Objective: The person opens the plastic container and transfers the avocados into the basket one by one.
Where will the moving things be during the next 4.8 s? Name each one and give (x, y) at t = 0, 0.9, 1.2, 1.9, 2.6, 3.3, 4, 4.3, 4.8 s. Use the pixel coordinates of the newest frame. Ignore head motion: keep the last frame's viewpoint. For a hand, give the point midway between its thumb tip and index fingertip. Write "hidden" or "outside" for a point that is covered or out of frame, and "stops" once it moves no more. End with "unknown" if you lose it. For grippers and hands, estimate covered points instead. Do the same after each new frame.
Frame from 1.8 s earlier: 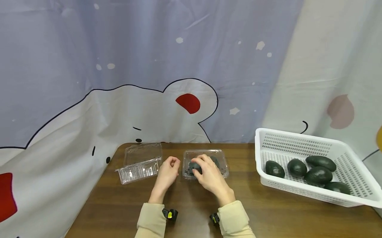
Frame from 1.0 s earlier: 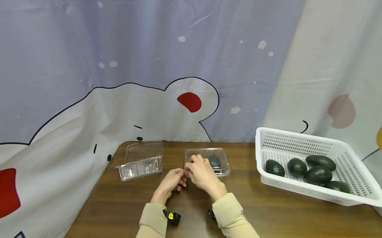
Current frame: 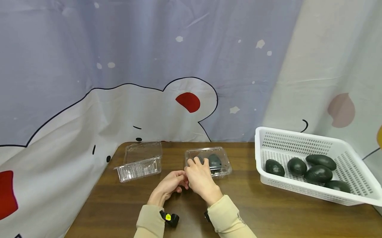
left hand: (188, 178) (186, 169) (187, 168) (187, 168) (186, 168) (186, 159) stops
right hand: (188, 176) (188, 172) (192, 172) (221, 176) (219, 163) (218, 145) (215, 127) (212, 126) (207, 135)

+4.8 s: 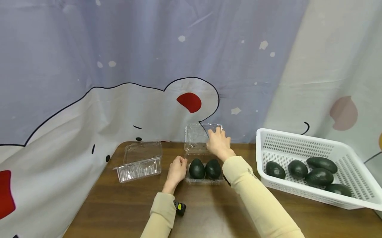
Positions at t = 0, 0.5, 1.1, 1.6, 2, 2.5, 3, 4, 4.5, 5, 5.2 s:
dark green avocado: (197, 169) (197, 169) (196, 169) (194, 169) (194, 168) (194, 167) (193, 164) (193, 155) (209, 139) (241, 124) (257, 122)
right hand: (208, 136) (199, 155) (195, 161) (190, 165) (189, 167) (188, 166) (190, 163) (191, 155) (206, 139) (237, 124) (251, 121)

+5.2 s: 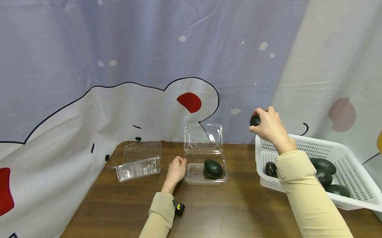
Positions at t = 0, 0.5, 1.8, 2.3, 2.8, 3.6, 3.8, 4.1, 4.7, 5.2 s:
dark green avocado: (256, 122) (275, 131) hidden (271, 157) (277, 158) stops
right hand: (251, 122) (269, 127) unknown

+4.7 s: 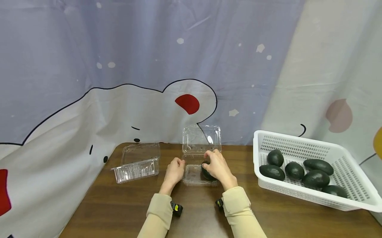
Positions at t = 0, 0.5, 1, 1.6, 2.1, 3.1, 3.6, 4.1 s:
dark green avocado: (209, 171) (207, 171) (204, 171) (203, 169) (203, 164) (216, 139) (238, 125) hidden
right hand: (203, 161) (198, 165) (197, 168) (198, 165) (198, 162) (212, 138) (234, 124) unknown

